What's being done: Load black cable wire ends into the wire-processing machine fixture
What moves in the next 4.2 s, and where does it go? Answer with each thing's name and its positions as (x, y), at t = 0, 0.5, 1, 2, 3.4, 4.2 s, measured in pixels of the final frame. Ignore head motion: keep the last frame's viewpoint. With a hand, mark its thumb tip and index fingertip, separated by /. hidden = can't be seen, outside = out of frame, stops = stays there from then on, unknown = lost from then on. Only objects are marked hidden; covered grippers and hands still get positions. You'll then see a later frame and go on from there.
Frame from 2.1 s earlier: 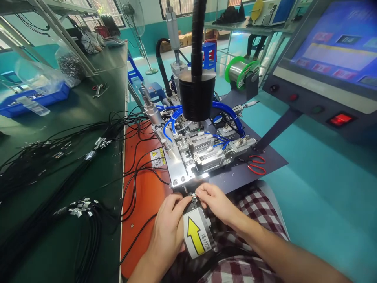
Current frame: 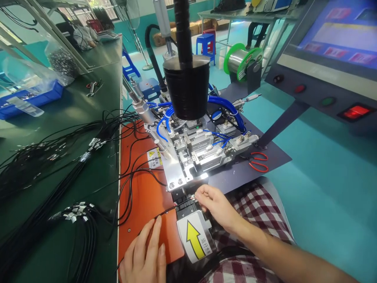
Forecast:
black cable: (160, 215) (136, 209) (137, 214) (139, 211) (126, 219) (127, 214)
left hand: (157, 244)/(158, 218) (147, 235)/(160, 212) (150, 237)/(161, 214) (177, 216)/(189, 200) (150, 224)/(166, 211) (147, 221)/(162, 204)
right hand: (193, 192)/(200, 201) (194, 192)/(199, 201) (201, 203)/(193, 199) (208, 196)/(201, 194) (192, 189)/(198, 198) (220, 194)/(219, 205)

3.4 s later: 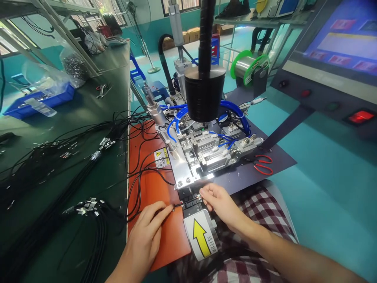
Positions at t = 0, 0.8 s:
left hand: (158, 220)/(173, 209) (155, 217)/(170, 202)
right hand: (199, 188)/(204, 197) (226, 194)/(225, 205)

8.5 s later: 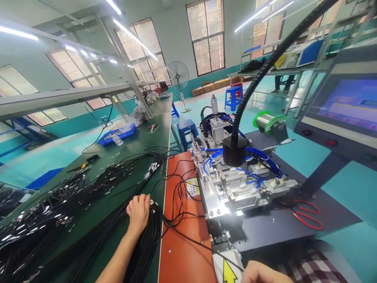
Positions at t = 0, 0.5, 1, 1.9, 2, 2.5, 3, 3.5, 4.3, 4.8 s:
black cable: hidden (190, 235) (177, 273) (177, 265) (178, 266) (178, 267) (176, 264) (176, 259) (176, 261) (176, 262)
left hand: (151, 197)/(148, 192) outside/(213, 262) unknown

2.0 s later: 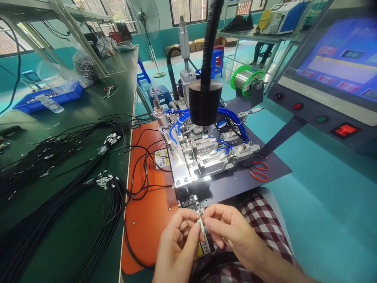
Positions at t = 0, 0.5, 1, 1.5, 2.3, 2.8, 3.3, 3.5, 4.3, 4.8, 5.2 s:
black cable: (130, 248) (129, 250) (129, 246) (129, 240) (130, 242) stops
left hand: (203, 220)/(200, 219) (198, 215)/(197, 225) (202, 212)/(198, 220) (201, 209)/(196, 219) (199, 212)/(197, 219) (201, 215)/(198, 223) (200, 215)/(198, 222) (204, 223)/(201, 227) (202, 218)/(199, 226) (205, 217)/(200, 228) (207, 225)/(201, 233)
right hand: (202, 218)/(204, 225) (201, 222)/(207, 230) (200, 218)/(204, 228) (194, 203)/(200, 213) (197, 210)/(203, 221) (200, 212)/(207, 221) (199, 214)/(205, 222) (202, 216)/(207, 222) (200, 218)/(207, 227) stops

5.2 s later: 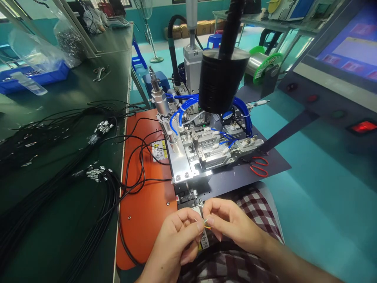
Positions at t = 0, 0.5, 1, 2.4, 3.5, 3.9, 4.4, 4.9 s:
left hand: (208, 223)/(202, 231) (204, 214)/(199, 225) (212, 222)/(202, 231) (205, 218)/(200, 229) (203, 216)/(200, 229) (204, 218)/(202, 231) (200, 217)/(203, 216) (181, 203)/(194, 195)
right hand: (203, 217)/(208, 224) (207, 220)/(209, 224) (216, 223)/(218, 232) (210, 220)/(210, 224) (207, 217)/(205, 220) (206, 217)/(209, 227) (203, 205)/(210, 215) (197, 187)/(202, 194)

